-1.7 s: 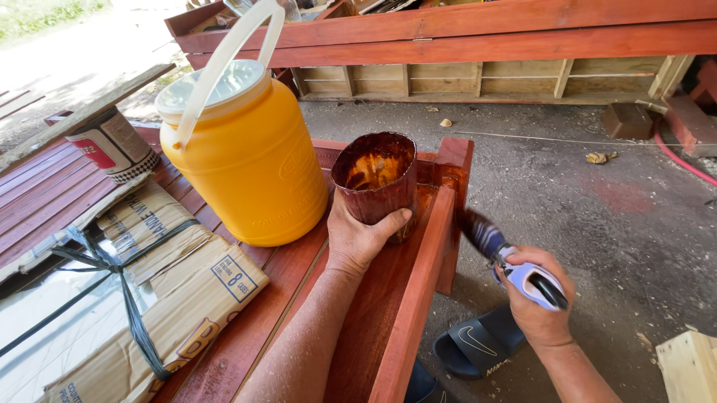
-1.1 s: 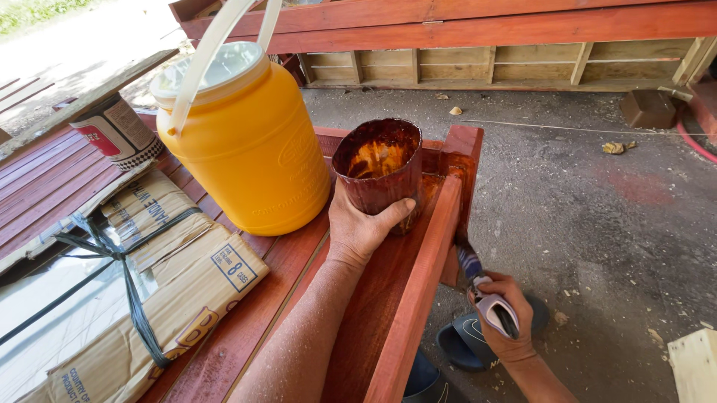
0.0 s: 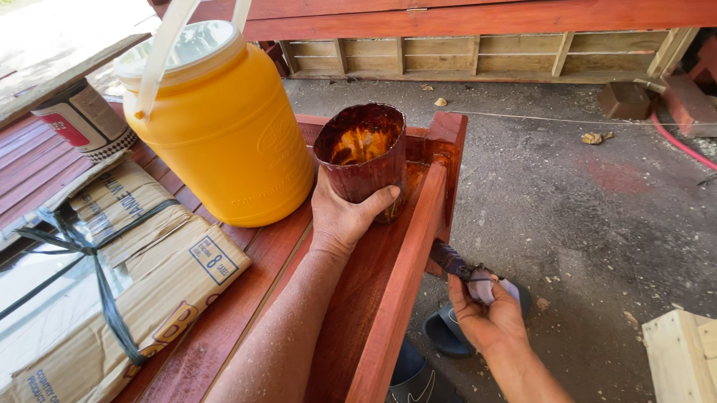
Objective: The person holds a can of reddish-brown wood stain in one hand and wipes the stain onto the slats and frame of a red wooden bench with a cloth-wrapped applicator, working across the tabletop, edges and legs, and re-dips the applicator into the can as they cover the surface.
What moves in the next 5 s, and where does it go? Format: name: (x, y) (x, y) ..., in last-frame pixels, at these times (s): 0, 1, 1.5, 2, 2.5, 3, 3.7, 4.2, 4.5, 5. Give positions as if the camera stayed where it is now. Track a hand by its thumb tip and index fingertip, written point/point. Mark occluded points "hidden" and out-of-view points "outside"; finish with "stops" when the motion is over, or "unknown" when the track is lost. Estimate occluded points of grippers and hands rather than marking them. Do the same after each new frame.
dark red stain container: (364, 157) (367, 152) (364, 153) (366, 152) (377, 152) stops
paintbrush with lavender cloth-wrapped handle: (470, 276) (497, 251) (450, 279) (449, 280) (447, 277) (448, 272) (469, 264) (460, 261) (449, 272) (455, 273)
right hand: (488, 269)/(477, 265) (505, 237)/(499, 235) (448, 310)/(445, 294) (449, 299)/(442, 285) (445, 289)/(436, 268) (439, 278)/(434, 261) (470, 286)/(463, 267) (457, 278)/(451, 261) (450, 289)/(441, 270) (453, 286)/(445, 270)

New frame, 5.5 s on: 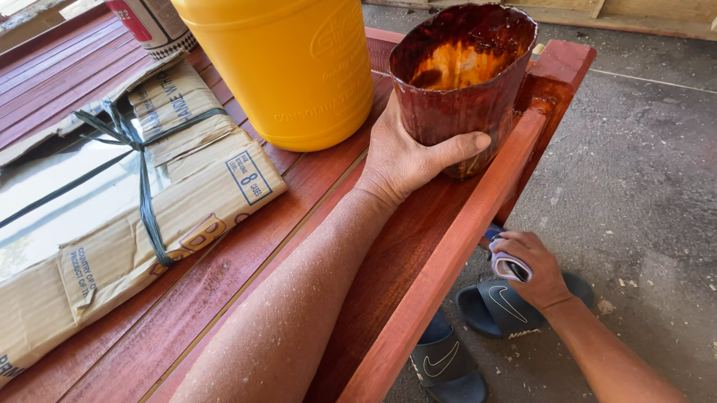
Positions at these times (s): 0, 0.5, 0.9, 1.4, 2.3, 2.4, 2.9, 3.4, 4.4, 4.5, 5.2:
paintbrush with lavender cloth-wrapped handle: (503, 252) (498, 268) (489, 269) (533, 242) (482, 269) (486, 271) (480, 266) (499, 252) (528, 220) (542, 204) (548, 235)
right hand: (496, 264)/(492, 241) (494, 275)/(490, 261) (487, 281)/(481, 261) (525, 261)/(524, 242) (474, 274)/(471, 261) (478, 276)/(476, 263) (474, 263)/(468, 249) (489, 278)/(489, 258) (530, 225)/(527, 209) (540, 208)/(540, 192) (529, 241)/(552, 237)

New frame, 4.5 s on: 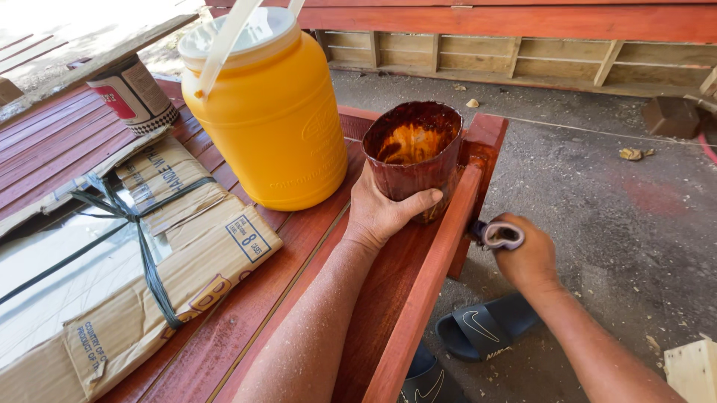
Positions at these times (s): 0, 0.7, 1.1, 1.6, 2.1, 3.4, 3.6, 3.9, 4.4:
dark red stain container: (414, 154) (416, 155) (418, 156) (420, 155) (420, 156) (392, 193) (383, 205) (341, 243) (317, 287)
paintbrush with lavender cloth-wrapped handle: (494, 234) (503, 260) (514, 234) (513, 268) (551, 196) (455, 348) outside (448, 383) (524, 245)
left hand: (439, 194)/(403, 147) (439, 193)/(403, 143) (442, 190)/(402, 142) (444, 192)/(405, 142) (446, 191)/(410, 141) (425, 229)/(360, 172) (420, 243)/(348, 186) (376, 283)/(305, 214) (358, 326)/(285, 259)
right hand: (493, 237)/(491, 224) (488, 267)/(506, 261) (503, 236)/(518, 229) (508, 268)/(523, 262) (536, 209)/(557, 196) (456, 390)/(456, 364) outside outside (514, 248)/(511, 240)

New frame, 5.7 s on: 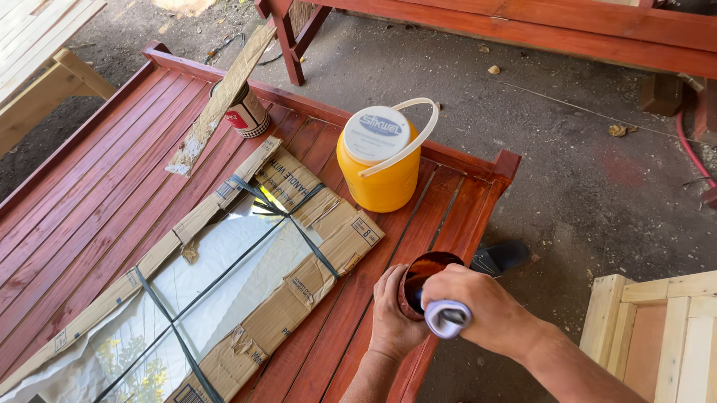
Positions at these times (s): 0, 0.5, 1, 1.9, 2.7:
dark red stain container: (423, 283) (440, 276) (428, 249) (439, 228) (429, 236)
paintbrush with lavender cloth-wrapped handle: (440, 311) (484, 277) (531, 273) (500, 273) (439, 401)
left hand: (445, 309)/(406, 264) (452, 307)/(422, 254) (452, 270)/(414, 239) (462, 249)/(426, 219) (457, 262)/(421, 230)
right hand: (433, 311)/(427, 303) (482, 291)/(485, 276) (551, 272)/(541, 273) (514, 273)/(499, 265) (455, 382)/(449, 385)

